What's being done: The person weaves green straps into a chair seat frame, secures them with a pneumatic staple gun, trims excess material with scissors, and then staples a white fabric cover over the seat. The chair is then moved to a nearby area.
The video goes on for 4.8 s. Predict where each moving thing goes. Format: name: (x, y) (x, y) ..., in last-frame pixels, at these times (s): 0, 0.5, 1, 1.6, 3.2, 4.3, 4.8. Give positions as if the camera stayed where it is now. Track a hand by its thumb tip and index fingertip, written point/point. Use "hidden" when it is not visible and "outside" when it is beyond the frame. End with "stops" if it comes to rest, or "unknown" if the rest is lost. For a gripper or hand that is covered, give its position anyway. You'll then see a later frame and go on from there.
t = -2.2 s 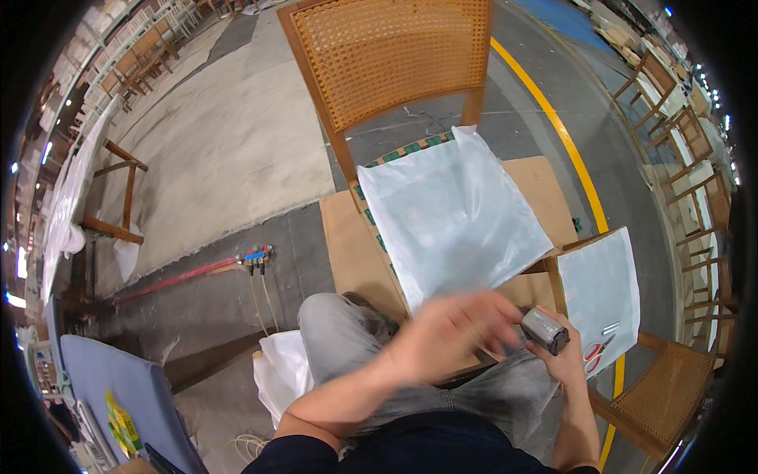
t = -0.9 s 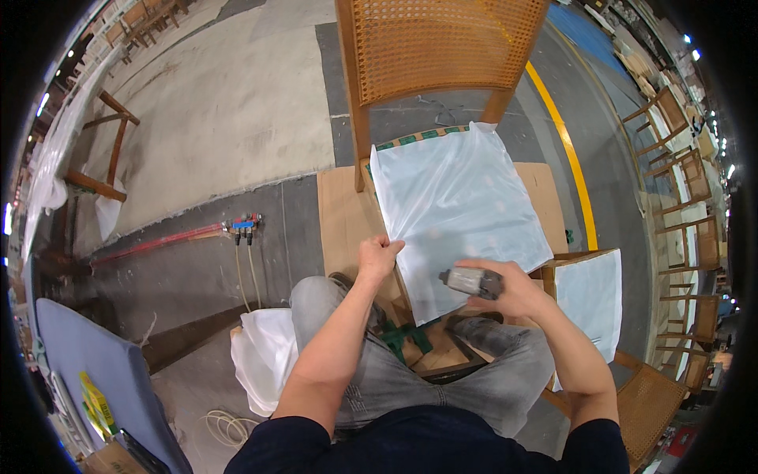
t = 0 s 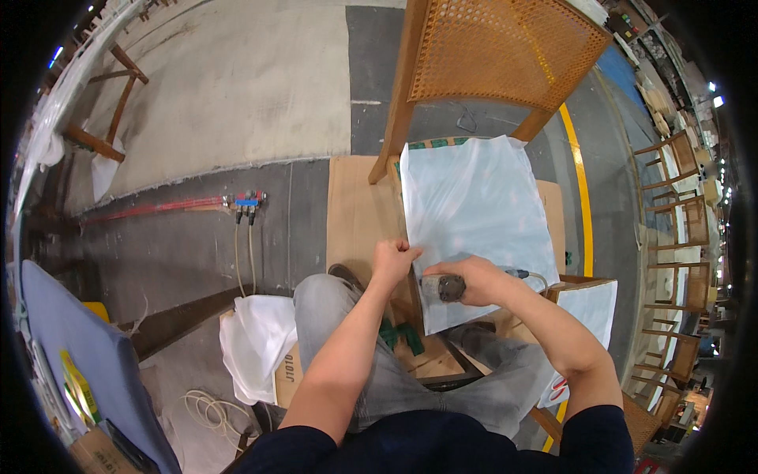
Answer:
gray pneumatic staple gun: (448, 287) (480, 266) (458, 215) (457, 221) (458, 182) (463, 185) (476, 204)
white fabric seat cover: (476, 219) (480, 222) (478, 243) (477, 229) (472, 238) (468, 232) (462, 228)
left hand: (422, 249)/(412, 254) (418, 192)/(406, 203) (419, 199)/(412, 203) (423, 210)/(408, 217) (409, 171)/(408, 172) (409, 170)/(409, 171) (403, 167)/(402, 166)
right hand: (456, 300)/(430, 274) (470, 287)/(460, 248) (453, 243)/(438, 207) (456, 249)/(441, 215) (455, 215)/(443, 179) (450, 199)/(451, 193) (478, 195)/(488, 187)

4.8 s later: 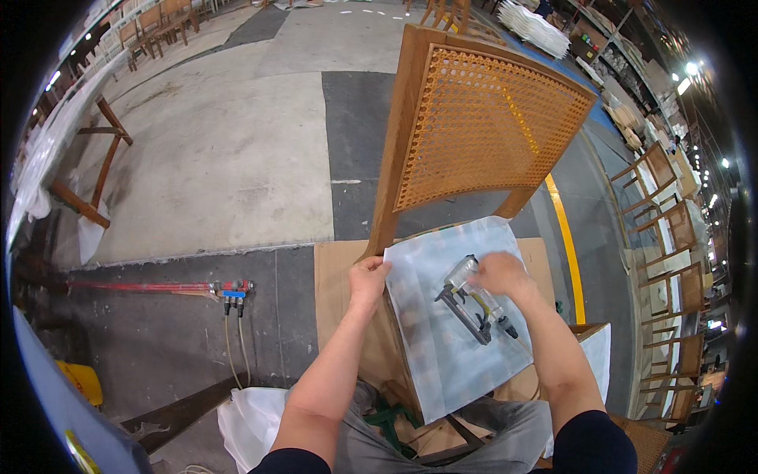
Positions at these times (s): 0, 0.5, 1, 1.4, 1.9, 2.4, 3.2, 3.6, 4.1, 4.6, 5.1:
gray pneumatic staple gun: (469, 299) (469, 307) (469, 307) (469, 307) (469, 307) (469, 307) (441, 257) (417, 255) (414, 256) (548, 279) (590, 408)
right hand: (470, 284)/(479, 272) (409, 258)/(408, 244) (408, 260)/(407, 255) (404, 257)/(404, 254) (400, 252)/(399, 248) (416, 237)/(419, 231) (437, 279)/(444, 261) (421, 278)/(430, 267) (419, 278)/(419, 259) (531, 294)/(540, 277) (607, 388)/(596, 387)

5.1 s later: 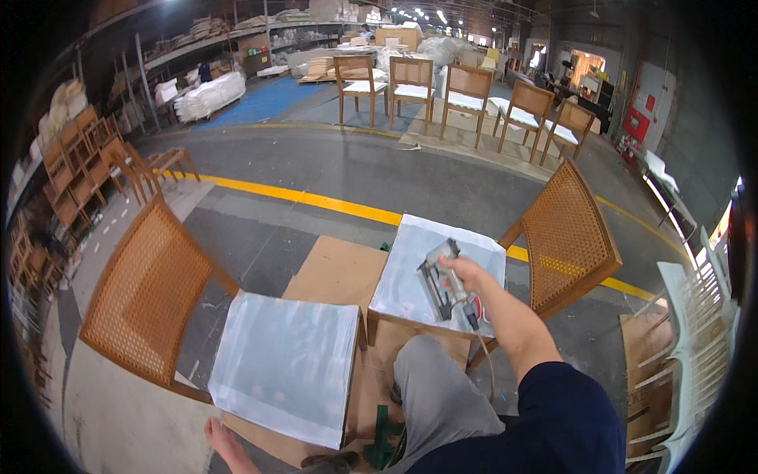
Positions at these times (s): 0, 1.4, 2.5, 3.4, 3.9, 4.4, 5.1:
wooden chair with cane backrest: (166, 308) (173, 312) (121, 158) (211, 90) (229, 70) (251, 65) (265, 65)
gray pneumatic staple gun: (445, 282) (446, 301) hidden hidden hidden hidden hidden
white fabric seat cover: (288, 365) (295, 374) (237, 176) (291, 104) (285, 91) (287, 83) (299, 81)
left hand: (214, 411)/(214, 411) (105, 248)/(108, 271) (51, 234)/(62, 233) (159, 125)/(164, 130) (188, 87)/(190, 93) (214, 72)/(215, 78) (238, 73)/(239, 78)
right hand: (437, 254)/(437, 262) (366, 365)/(343, 372) (301, 116)/(293, 132) (329, 75)/(326, 87) (315, 66)/(314, 75) (311, 60)/(307, 66) (317, 62)/(315, 68)

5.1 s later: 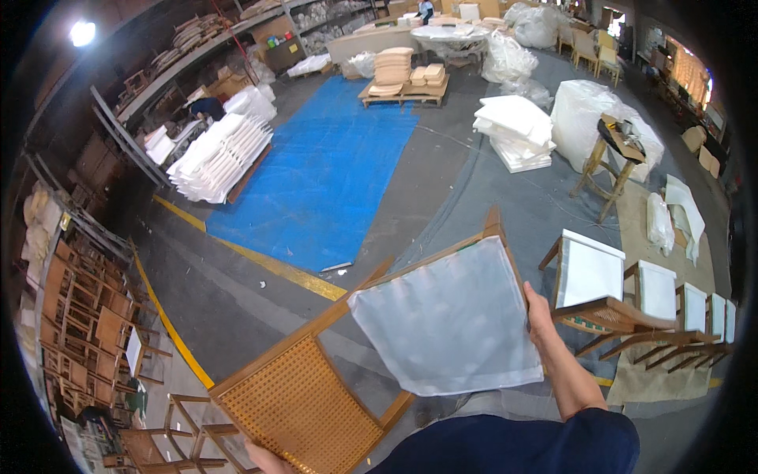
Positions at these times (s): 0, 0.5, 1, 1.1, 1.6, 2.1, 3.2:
wooden chair with cane backrest: (326, 391) (405, 290) (435, 258) (439, 245) (404, 233) hidden hidden
white fabric seat cover: (450, 322) (460, 226) (460, 214) (466, 206) hidden hidden hidden
left hand: (245, 434)/(253, 421) (343, 329)/(356, 336) (421, 246)/(424, 272) (432, 228)/(437, 250) (373, 355)/(384, 358) outside outside
right hand: (527, 278)/(513, 291) (473, 189)/(483, 201) (456, 239)/(452, 229) (454, 252)/(448, 242) (422, 235)/(426, 202) (296, 370)/(306, 361) outside

